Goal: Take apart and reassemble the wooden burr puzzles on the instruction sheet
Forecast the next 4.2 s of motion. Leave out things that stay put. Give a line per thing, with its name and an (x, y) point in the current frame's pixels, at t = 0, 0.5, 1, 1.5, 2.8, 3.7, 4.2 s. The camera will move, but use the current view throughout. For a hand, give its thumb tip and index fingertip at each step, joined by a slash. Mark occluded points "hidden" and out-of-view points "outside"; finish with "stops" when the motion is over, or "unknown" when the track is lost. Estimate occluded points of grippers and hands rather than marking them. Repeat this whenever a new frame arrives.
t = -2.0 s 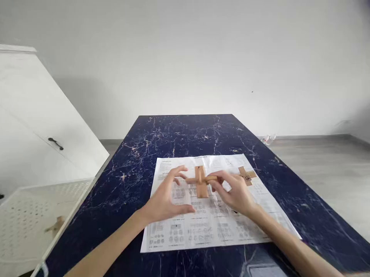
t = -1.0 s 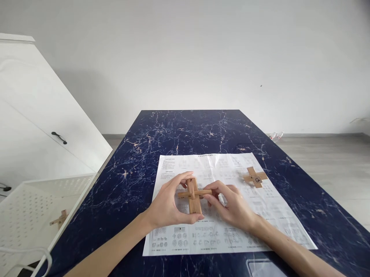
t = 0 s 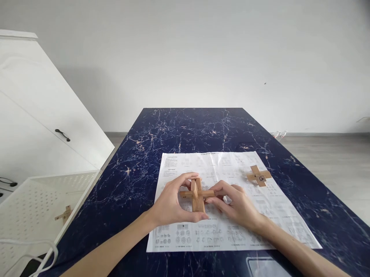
flat notched wooden slat marked 1: (195, 190) (195, 189) (197, 191) (200, 196) (204, 181) (205, 192) (203, 192)
flat slotted wooden slat marked 2: (202, 194) (197, 187) (201, 191) (203, 196) (208, 184) (209, 193) (201, 196)
flat notched wooden slat marked 3: (198, 199) (199, 182) (196, 185) (200, 192) (211, 178) (211, 203) (206, 205)
left hand: (209, 222)/(201, 178) (201, 203)/(194, 169) (207, 215)/(198, 173) (212, 227)/(201, 176) (199, 188)/(200, 176) (206, 202)/(207, 183) (215, 225)/(204, 181)
right hand: (207, 197)/(212, 197) (203, 204)/(203, 197) (209, 195)/(210, 204) (208, 192)/(215, 207) (214, 182)/(212, 197) (214, 193)/(212, 198) (210, 196)/(210, 203)

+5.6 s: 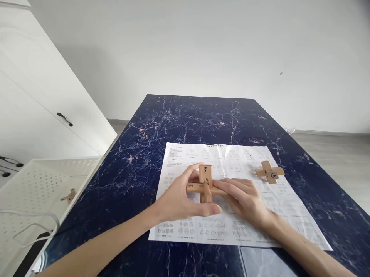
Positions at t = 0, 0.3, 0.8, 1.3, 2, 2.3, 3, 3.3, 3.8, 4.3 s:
flat notched wooden slat marked 1: (207, 192) (188, 166) (180, 163) stops
flat slotted wooden slat marked 2: (205, 189) (221, 173) (220, 171) (205, 188) (204, 192) (203, 196) (200, 206) (201, 206) (200, 211) (202, 210)
flat notched wooden slat marked 3: (206, 178) (220, 167) (219, 166) (204, 182) (203, 185) (201, 184) (198, 190) (199, 189) (198, 191) (181, 174)
left hand: (220, 214)/(210, 169) (199, 174)/(194, 155) (190, 172)/(179, 148) (211, 217)/(206, 157) (208, 213)/(206, 167) (208, 210)/(207, 166) (207, 176)/(206, 185) (207, 175)/(205, 183) (207, 177)/(204, 188) (184, 154)/(187, 164)
right hand: (220, 190)/(208, 185) (232, 177)/(222, 173) (230, 176)/(223, 173) (217, 191)/(210, 187) (215, 199)/(208, 196) (215, 206)/(210, 205) (212, 211)/(204, 208) (215, 211)/(205, 206) (214, 218)/(205, 215) (214, 216)/(204, 212)

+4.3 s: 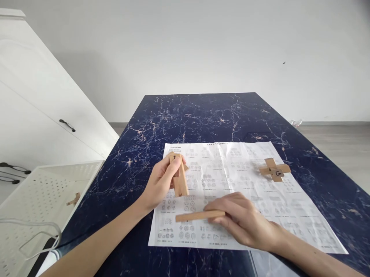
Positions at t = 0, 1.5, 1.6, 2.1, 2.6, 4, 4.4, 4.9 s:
flat notched wooden slat marked 1: (185, 165) (172, 178) (171, 177) (166, 171) (160, 164) stops
flat slotted wooden slat marked 2: (200, 215) (186, 167) (184, 165) (180, 157) (172, 151) stops
flat notched wooden slat marked 3: (179, 176) (180, 171) (178, 169) (172, 163) (166, 157) stops
left hand: (180, 156)/(184, 167) (187, 176)/(188, 160) (188, 182)/(195, 165) (180, 162)/(181, 150) (147, 145)/(148, 139) (146, 147)/(148, 154) (158, 149)/(146, 159) (165, 156)/(154, 167)
right hand: (213, 221)/(203, 217) (199, 169)/(208, 179) (211, 182)/(217, 194) (238, 211)/(239, 223) (237, 212)/(234, 218) (238, 214)/(232, 220) (237, 214)/(233, 220) (284, 179)/(279, 174)

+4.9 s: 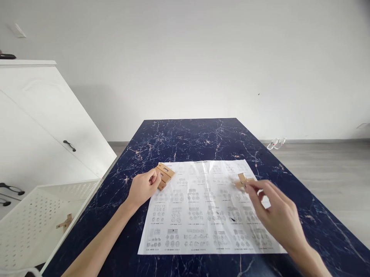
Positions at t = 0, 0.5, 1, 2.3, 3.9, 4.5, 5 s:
wide-notched wooden puzzle block: (242, 179) (240, 180) (182, 186) (184, 193) (182, 195) (184, 204) (184, 204)
notched wooden puzzle block marked G: (245, 185) (242, 181) (183, 184) (187, 188) (185, 191) (189, 198) (189, 198)
notched wooden puzzle block marked 3: (249, 182) (244, 180) (178, 186) (180, 191) (177, 194) (179, 202) (178, 202)
left hand: (160, 174)/(150, 183) (164, 179)/(156, 189) (178, 193)/(176, 182) (187, 204)/(183, 175) (187, 206)/(184, 180) (189, 223)/(185, 185) (189, 221)/(185, 184)
right hand: (247, 190)/(246, 187) (236, 183)/(238, 177) (186, 194)/(181, 180) (188, 195)/(186, 200) unknown

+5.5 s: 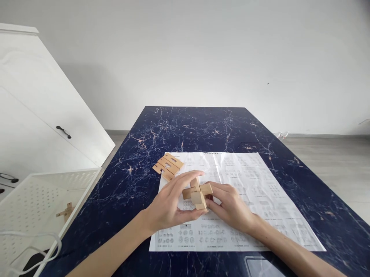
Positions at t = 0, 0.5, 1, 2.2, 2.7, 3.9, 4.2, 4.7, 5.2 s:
wide-notched wooden puzzle block: (197, 195) (192, 183) (199, 187) (200, 189) (198, 193) (205, 193) (212, 171) (206, 174) (200, 177)
notched wooden puzzle block marked G: (203, 189) (195, 183) (199, 184) (194, 187) (190, 189) (191, 183) (182, 171) (195, 184) (198, 187)
notched wooden puzzle block marked 3: (191, 193) (189, 185) (196, 191) (204, 192) (204, 194) (182, 173) (177, 168) (188, 179) (186, 183)
left hand: (207, 215)/(203, 175) (185, 168)/(201, 177) (193, 172)/(215, 186) (196, 188)/(184, 193) (194, 190)/(187, 194) (199, 182)/(202, 174) (175, 158)/(186, 172) (183, 166)/(191, 176) (194, 180)/(196, 184)
right hand: (201, 196)/(204, 205) (200, 199)/(203, 181) (196, 197)/(197, 173) (199, 196)/(197, 176) (199, 200)/(194, 182) (199, 202)/(203, 175) (205, 181)/(212, 160) (197, 193)/(198, 175) (200, 193)/(193, 185)

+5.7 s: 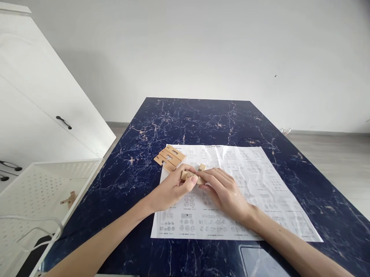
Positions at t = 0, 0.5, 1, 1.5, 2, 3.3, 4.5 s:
wide-notched wooden puzzle block: (202, 167) (202, 167) (202, 167) (202, 167) (202, 167) (210, 176) (202, 183)
notched wooden puzzle block marked G: (199, 179) (200, 182) (190, 183) (191, 190) (193, 183) (201, 173) (197, 186)
notched wooden puzzle block marked 3: (187, 176) (189, 178) (195, 192) (199, 202) (199, 193) (192, 181) (191, 190)
left hand: (199, 176)/(198, 178) (200, 182)/(197, 177) (207, 201)/(196, 178) (213, 217)/(197, 187) (207, 203)/(196, 177) (199, 189)/(198, 164) (202, 194)/(203, 170)
right hand: (202, 184)/(192, 175) (201, 187)/(194, 179) (199, 191)/(192, 188) (194, 200)/(189, 194) (198, 189)/(194, 184) (208, 164)/(210, 168) (206, 176)/(198, 175)

